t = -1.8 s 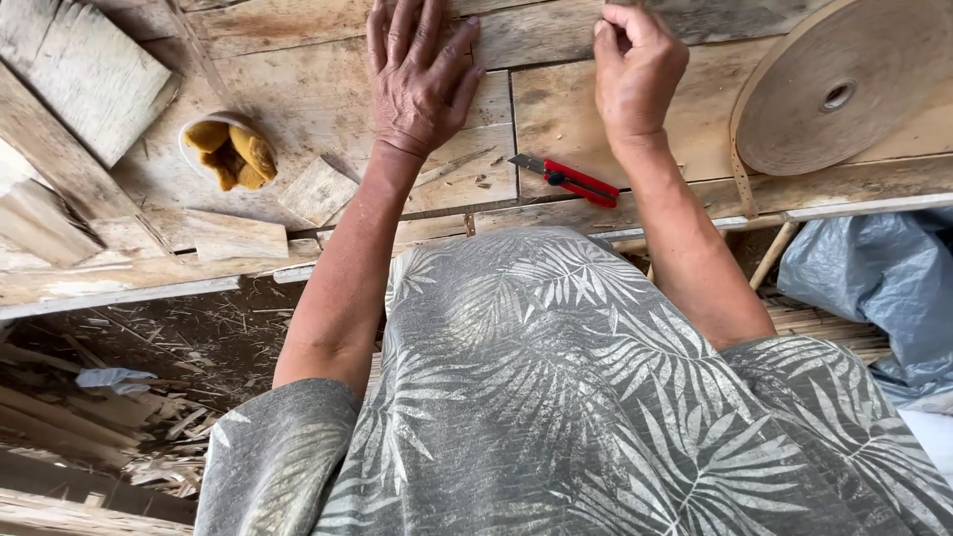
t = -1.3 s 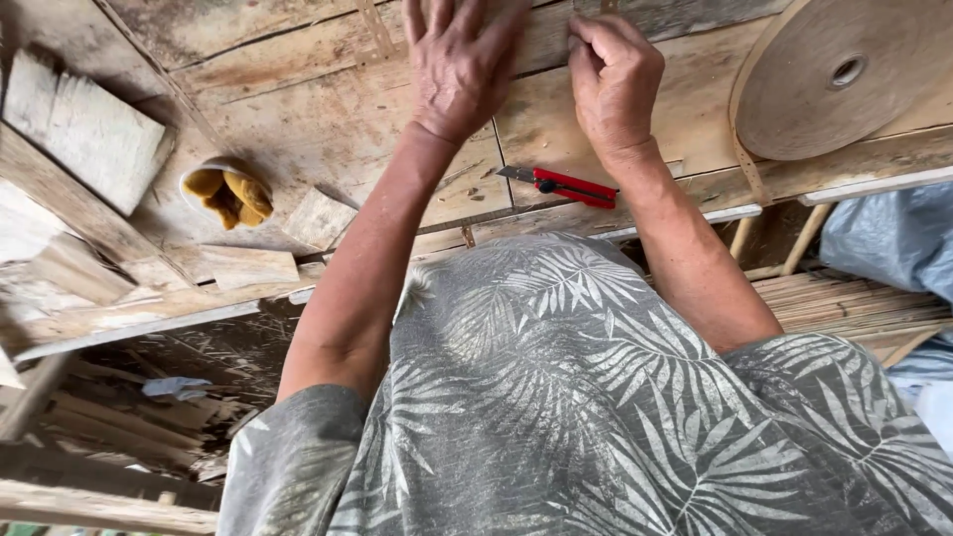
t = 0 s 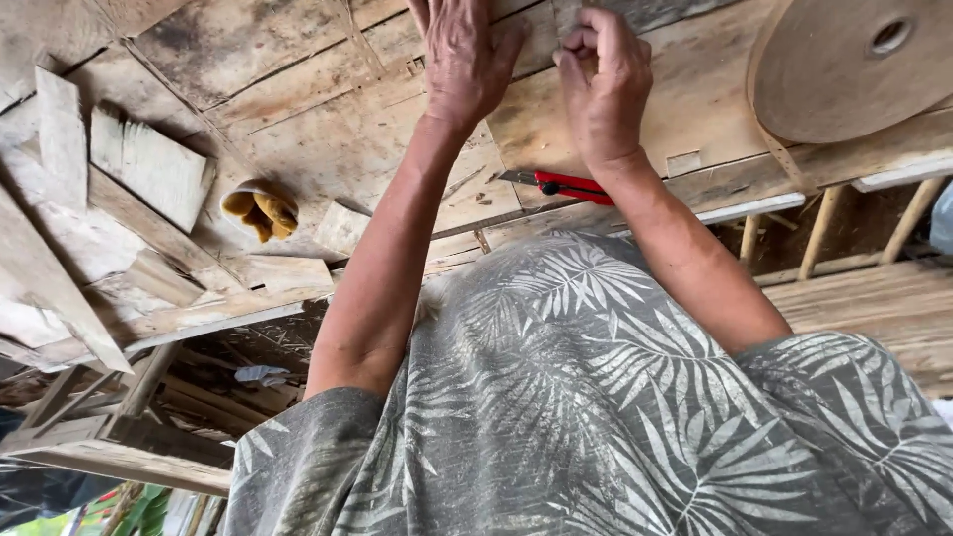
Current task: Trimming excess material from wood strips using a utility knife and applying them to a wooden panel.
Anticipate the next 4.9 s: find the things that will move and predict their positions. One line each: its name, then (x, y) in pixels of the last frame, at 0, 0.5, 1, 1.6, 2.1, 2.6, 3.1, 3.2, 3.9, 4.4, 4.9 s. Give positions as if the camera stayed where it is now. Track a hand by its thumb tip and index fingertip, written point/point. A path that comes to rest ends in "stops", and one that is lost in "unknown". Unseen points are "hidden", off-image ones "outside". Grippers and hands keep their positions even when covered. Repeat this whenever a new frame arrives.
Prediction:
red utility knife: (563, 185) (563, 185) (563, 185) (584, 173) (720, 103) stops
thin pointed wood sliver: (463, 183) (463, 183) (463, 183) (463, 183) (458, 172) (418, 174) (410, 177) stops
left hand: (525, 31)/outside (509, 98)/(509, 60) (460, 203)/(453, 181) (447, 194)/(443, 199) (466, 197)/(462, 187) (405, 206)/(402, 206) (400, 168)/(386, 147) (390, 161)/(376, 138) (349, 153)/(335, 128) (390, 148)/(352, 122) (403, 139)/(362, 114)
right hand: (562, 58)/(580, 25) (573, 60)/(583, 64) (611, 93)/(630, 114) (586, 187)/(590, 184) (544, 209)/(539, 193) (489, 210)/(481, 213) (556, 260)/(555, 270) (591, 255)/(598, 262) (644, 198)/(655, 215) (640, 196)/(652, 203) (629, 194)/(646, 197)

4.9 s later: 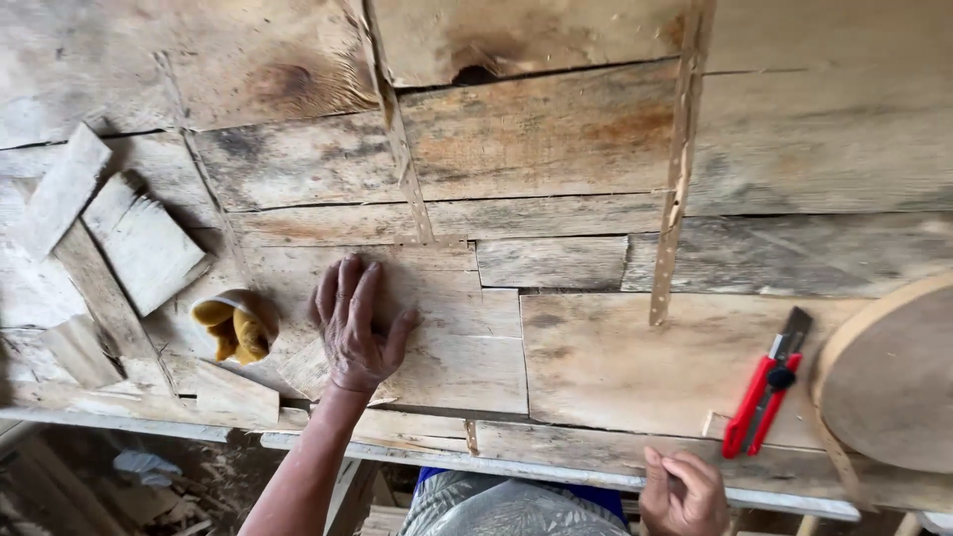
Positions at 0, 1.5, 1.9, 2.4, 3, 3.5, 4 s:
left hand: (410, 309)/(376, 269) (416, 494)/(411, 484) (479, 447)/(464, 428) (476, 442)/(466, 414) (402, 445)/(379, 425) (300, 452)/(281, 437) (372, 459)/(374, 457)
right hand: (648, 446)/(669, 459) (589, 470)/(578, 456) (583, 404)/(563, 392) (600, 441)/(549, 412) (579, 455)/(558, 432) (457, 455)/(460, 447) (720, 502)/(732, 493)

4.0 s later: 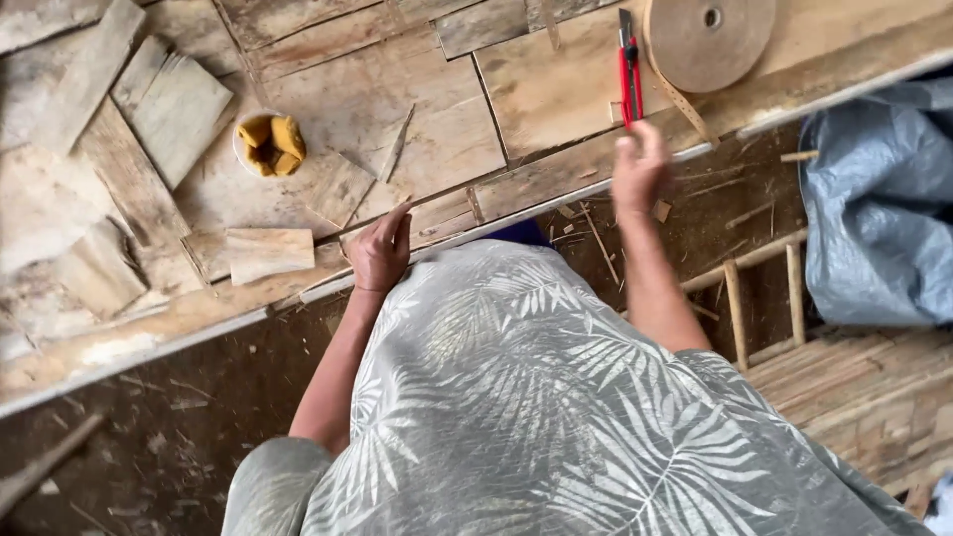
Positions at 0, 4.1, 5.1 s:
roll of brown paper tape: (712, 24) outside (715, 10)
perforated brown tape strip: hidden (895, 174) (470, 69)
left hand: (402, 215)/(404, 206) (439, 114)/(436, 81) (495, 112)/(482, 95)
right hand: (623, 138)/(625, 124) outside (462, 91)/(468, 82)

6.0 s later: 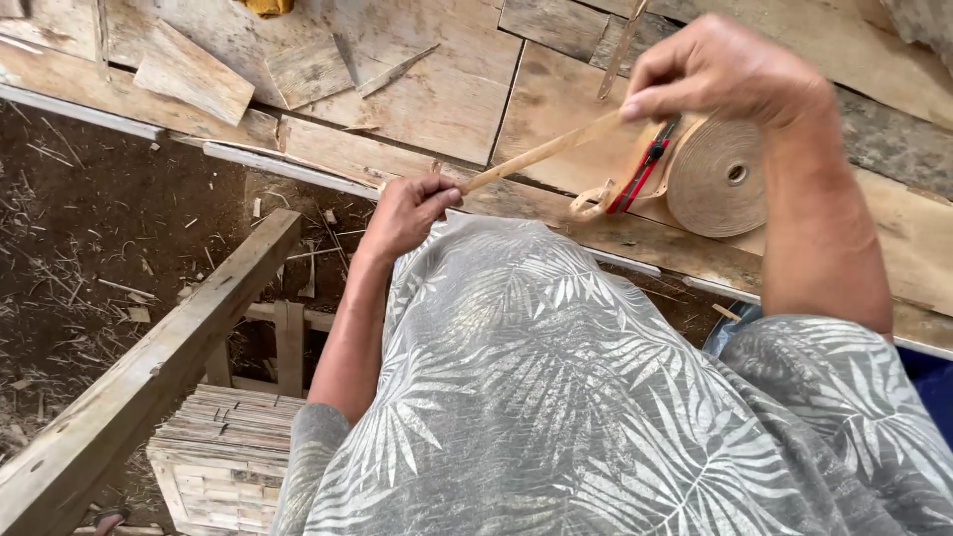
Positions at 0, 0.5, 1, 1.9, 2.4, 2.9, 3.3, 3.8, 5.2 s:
perforated brown tape strip: (542, 152) (521, 108) (493, 146) (504, 114) (506, 111) (530, 32) (487, 110) (507, 138) (108, 72)
left hand: (460, 196)/(465, 198) (482, 200)/(483, 211) (477, 200)/(479, 210) (477, 191)/(477, 212) (480, 193)/(479, 209) (543, 112)/(513, 47) (594, 141)/(585, 142) (604, 169)/(573, 190) (96, 60)/(103, 49)

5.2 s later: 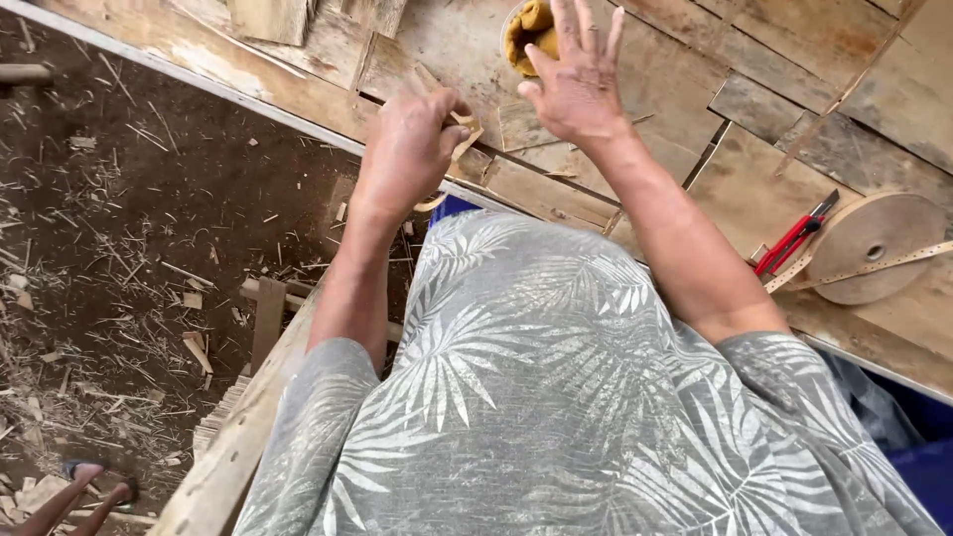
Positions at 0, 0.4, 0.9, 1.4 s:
perforated brown tape strip: (466, 134) (467, 119) (427, 94) (428, 103)
left hand: (463, 124)/(467, 115) (481, 71)/(489, 53) (530, 48)/outside (506, 46)/(505, 11)
right hand: (521, 84)/(529, 49) (518, 69)/(530, 60) (526, 43)/(543, 39) (525, 49)/(534, 38)

